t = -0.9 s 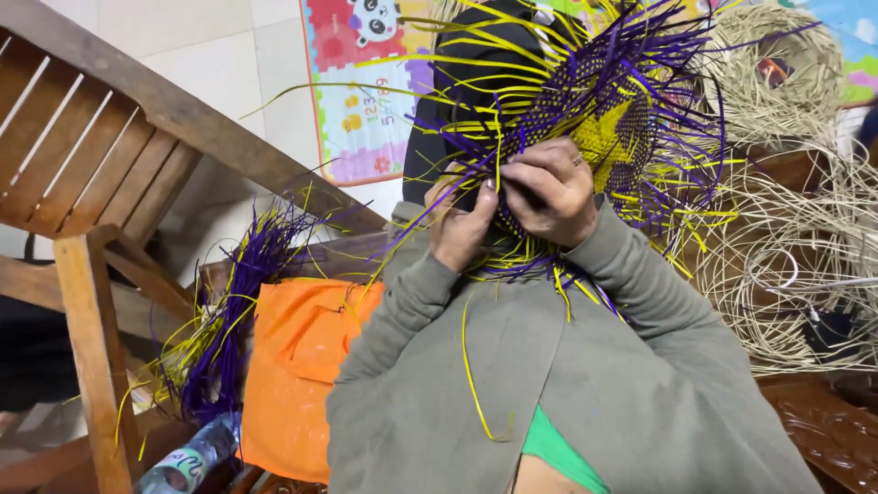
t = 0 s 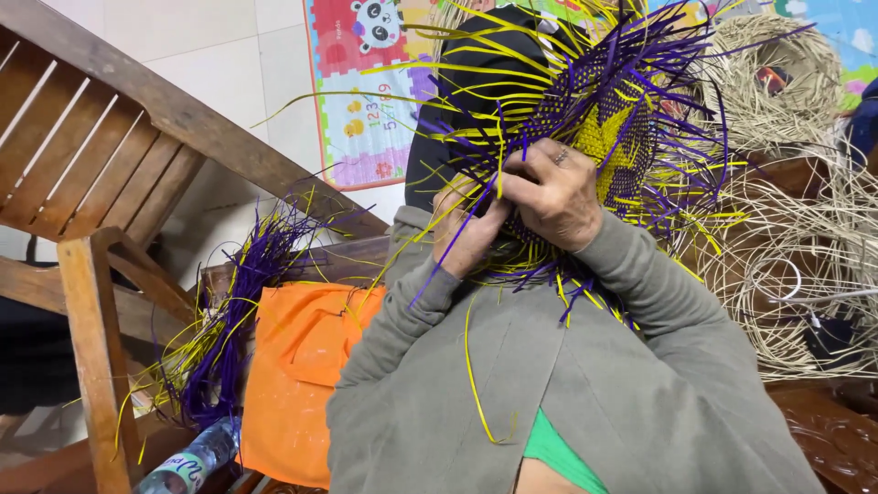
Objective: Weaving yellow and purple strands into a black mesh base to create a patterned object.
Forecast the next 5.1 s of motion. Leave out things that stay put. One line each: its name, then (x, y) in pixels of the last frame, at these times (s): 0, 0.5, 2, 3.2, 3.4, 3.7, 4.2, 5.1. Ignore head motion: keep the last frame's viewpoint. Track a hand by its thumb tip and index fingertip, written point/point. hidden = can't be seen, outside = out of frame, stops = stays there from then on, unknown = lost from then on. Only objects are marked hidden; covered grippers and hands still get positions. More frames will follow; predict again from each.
purple and yellow woven piece: (587, 137) (583, 133) (588, 134) (605, 144) (610, 147) (613, 151) (618, 149) (611, 148)
left hand: (506, 186)/(501, 185) (503, 177)/(497, 176) (501, 181)/(501, 175) (505, 189)/(499, 192) (502, 193)/(501, 202) (510, 191)/(502, 203) (506, 185)/(492, 205) (512, 185)/(504, 202)
right hand: (494, 186)/(497, 183) (520, 187)/(514, 195) (520, 172)/(517, 171) (521, 228)/(518, 221) (526, 225)/(529, 224) stops

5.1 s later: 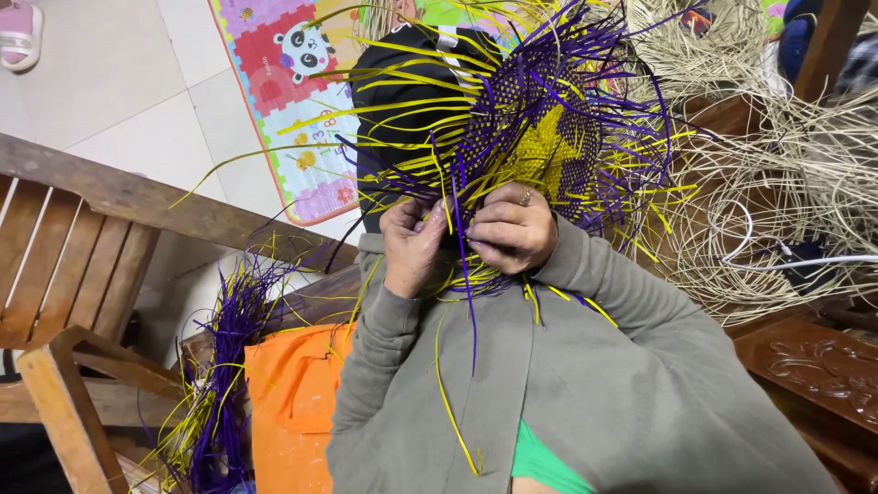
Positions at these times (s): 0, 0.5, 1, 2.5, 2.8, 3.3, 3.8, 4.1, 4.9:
purple and yellow woven piece: (532, 144) (534, 145) (535, 144) (543, 143) (568, 145) (550, 146) (527, 141) (524, 135) (510, 144)
left hand: (450, 199)/(447, 217) (447, 198)/(445, 216) (444, 199)/(445, 217) (446, 204)/(441, 230) (464, 207)/(454, 236) (460, 215)/(459, 218) (449, 219)/(451, 222) (448, 222)/(449, 224) (444, 203)/(453, 202)
right hand: (471, 240)/(470, 240) (470, 241)/(471, 239) (471, 240)/(472, 238) (478, 241)/(480, 241) (498, 243)/(496, 242) (489, 247)/(491, 242) (495, 236)/(487, 231) (438, 206)/(433, 202) (460, 227)/(452, 226)

